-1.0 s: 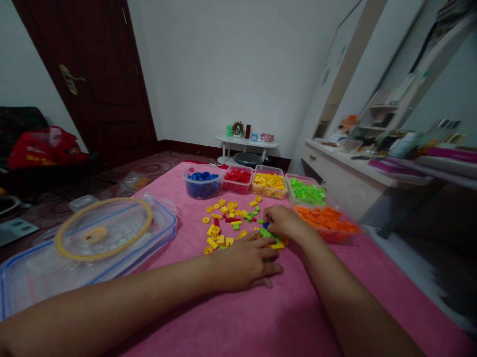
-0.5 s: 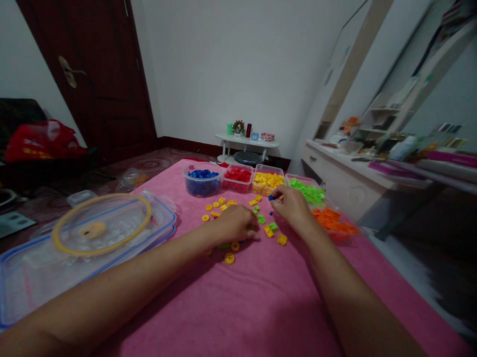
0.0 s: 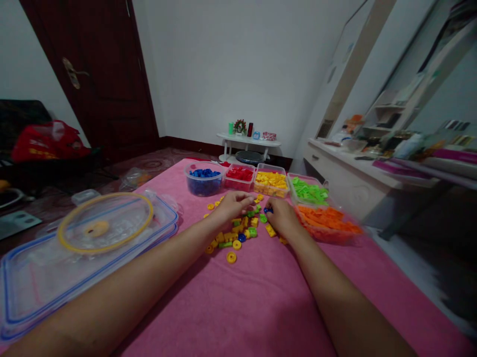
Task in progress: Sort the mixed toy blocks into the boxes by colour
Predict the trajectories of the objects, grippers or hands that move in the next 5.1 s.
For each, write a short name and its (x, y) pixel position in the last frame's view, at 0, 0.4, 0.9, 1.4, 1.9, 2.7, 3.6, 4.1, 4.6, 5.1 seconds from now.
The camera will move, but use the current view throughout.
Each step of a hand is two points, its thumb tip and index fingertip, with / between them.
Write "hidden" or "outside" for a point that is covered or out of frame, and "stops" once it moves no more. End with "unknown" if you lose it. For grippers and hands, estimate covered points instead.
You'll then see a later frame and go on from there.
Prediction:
blue ring block: (242, 238) (242, 238) (241, 229) (248, 198) (226, 179) hidden hidden hidden hidden hidden
small blue block: (253, 202) (236, 206) (231, 201) (227, 190) (223, 180) hidden hidden hidden hidden hidden
small blue block: (267, 210) (240, 204) hidden hidden hidden hidden hidden hidden hidden hidden
green square block: hidden hidden hidden (252, 232) (252, 232) (252, 232) (251, 232) (271, 198) (302, 182) hidden
small green block: hidden hidden hidden hidden hidden hidden (239, 204) (240, 199) (250, 201) (260, 198)
left hand: (256, 198)/(257, 202) (242, 191)/(246, 195) (240, 193)/(242, 195) (256, 202)/(252, 210) (225, 162)/(235, 170) (249, 214)/(252, 212) (242, 194)/(243, 197) (242, 192)/(242, 193) (254, 206)/(255, 198) (258, 199)/(257, 201)
right hand: (271, 211)/(267, 208) (248, 201)/(245, 199) (245, 230)/(247, 228) (255, 202)/(250, 198) (268, 187)/(262, 180) (260, 214)/(252, 209) (257, 236)/(254, 233) (269, 204)/(268, 202) (298, 183)/(299, 173) (258, 205)/(255, 195)

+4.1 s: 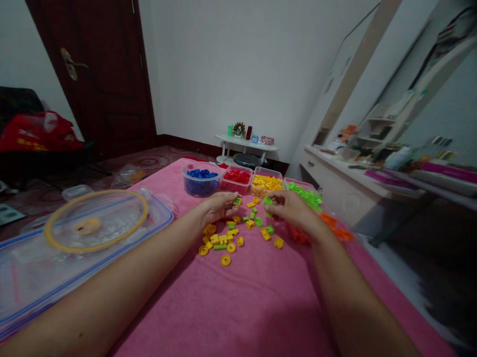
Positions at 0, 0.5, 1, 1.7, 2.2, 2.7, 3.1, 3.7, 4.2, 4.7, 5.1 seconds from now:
green square block: (268, 201) (298, 187) hidden hidden hidden hidden hidden hidden hidden hidden hidden
small green block: (237, 201) (246, 204) (256, 201) (266, 206) (264, 212) hidden hidden hidden hidden hidden hidden
small yellow block: hidden hidden (256, 200) (257, 190) (233, 179) (220, 176) hidden hidden hidden hidden hidden
left hand: (239, 194)/(239, 196) (250, 209)/(251, 201) (254, 202)/(254, 204) (256, 195)/(254, 184) (236, 185)/(237, 182) (223, 180)/(222, 173) (254, 200)/(253, 192) (235, 199)/(239, 199) (235, 204)/(240, 205) stops
right hand: (266, 207)/(264, 205) (294, 188)/(295, 178) (255, 208)/(252, 198) (262, 188)/(261, 190) (255, 193)/(253, 197) (246, 213)/(245, 205) (246, 198)/(246, 197) (286, 165)/(288, 172) (327, 160)/(313, 173) (265, 167)/(260, 184) (267, 165)/(264, 175)

